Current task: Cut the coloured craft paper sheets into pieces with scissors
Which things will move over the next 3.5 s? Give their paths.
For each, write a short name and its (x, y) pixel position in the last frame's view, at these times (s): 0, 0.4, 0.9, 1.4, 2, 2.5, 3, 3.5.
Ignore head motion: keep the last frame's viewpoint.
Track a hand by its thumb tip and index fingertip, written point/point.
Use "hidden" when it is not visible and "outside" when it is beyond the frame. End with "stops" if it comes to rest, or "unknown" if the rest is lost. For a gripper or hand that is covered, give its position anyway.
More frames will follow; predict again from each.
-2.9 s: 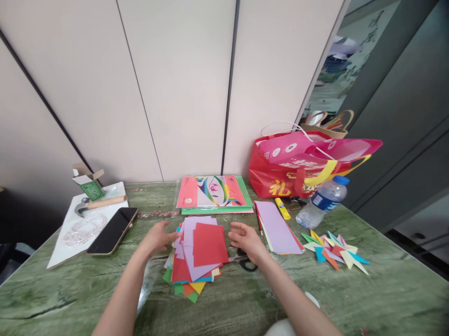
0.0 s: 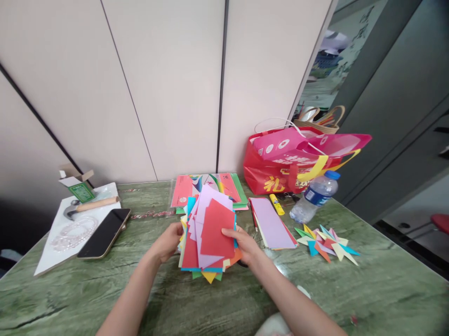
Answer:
stack of coloured paper squares: (208, 234) (210, 234) (208, 231) (208, 229) (207, 229) (213, 220) (207, 231) (205, 230)
left hand: (198, 235)/(199, 229) (189, 216)/(201, 220) (203, 226)/(204, 221) (207, 227)/(206, 218) (202, 225)/(202, 220) (201, 223)/(196, 211) (200, 230)/(197, 215) (199, 228)/(186, 202)
right hand: (222, 232)/(219, 224) (223, 228)/(221, 222) (222, 227)/(220, 217) (231, 216)/(227, 205) (233, 217)/(230, 203) (225, 223)/(224, 214) (219, 229)/(215, 213) (217, 233)/(222, 205)

